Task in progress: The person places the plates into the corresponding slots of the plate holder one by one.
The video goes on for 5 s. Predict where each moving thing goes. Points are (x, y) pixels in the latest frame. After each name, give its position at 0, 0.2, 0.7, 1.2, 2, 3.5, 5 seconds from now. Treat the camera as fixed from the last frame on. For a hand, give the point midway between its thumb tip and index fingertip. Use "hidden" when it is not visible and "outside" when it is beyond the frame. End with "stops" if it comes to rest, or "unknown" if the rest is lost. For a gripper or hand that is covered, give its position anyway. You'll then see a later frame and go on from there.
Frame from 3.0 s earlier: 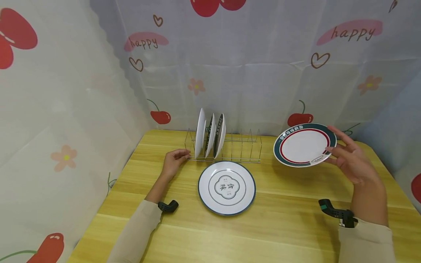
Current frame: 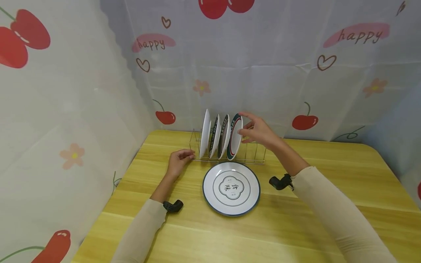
white plate with blue rim and flower emblem: (232, 188) (232, 188) (232, 188) (232, 188) (232, 188) (248, 185) (259, 171)
right hand: (240, 122) (238, 123) (237, 123) (245, 138) (253, 167) (263, 166) (278, 150)

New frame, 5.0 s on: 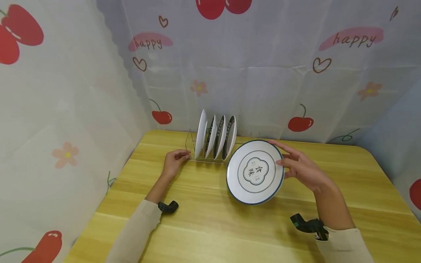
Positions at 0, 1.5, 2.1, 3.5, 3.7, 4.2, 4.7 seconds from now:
white plate with blue rim and flower emblem: (255, 172) (258, 134) (244, 129) (240, 136) (240, 136) (240, 136) (243, 136)
right hand: (274, 151) (272, 114) (249, 109) (272, 128) (271, 136) (262, 145) (266, 146)

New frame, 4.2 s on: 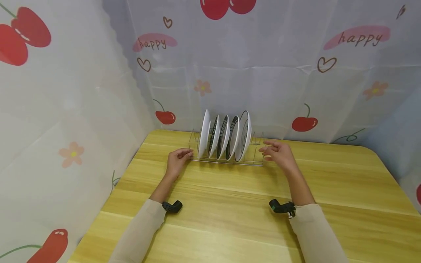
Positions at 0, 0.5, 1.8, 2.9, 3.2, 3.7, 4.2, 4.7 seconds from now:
white plate with teal rim and red ring: (233, 137) (237, 138) (244, 141) (248, 142) stops
white plate with blue rim and flower emblem: (243, 136) (247, 136) (254, 138) (254, 136) stops
wire plate rack with plates: (227, 149) (230, 150) (236, 153) (236, 156) stops
left hand: (194, 153) (197, 157) (193, 140) (200, 155) (202, 160) (201, 157) (207, 126) (219, 129)
right hand: (266, 145) (269, 146) (269, 138) (266, 137) (269, 136) (279, 132) (273, 149) (263, 151)

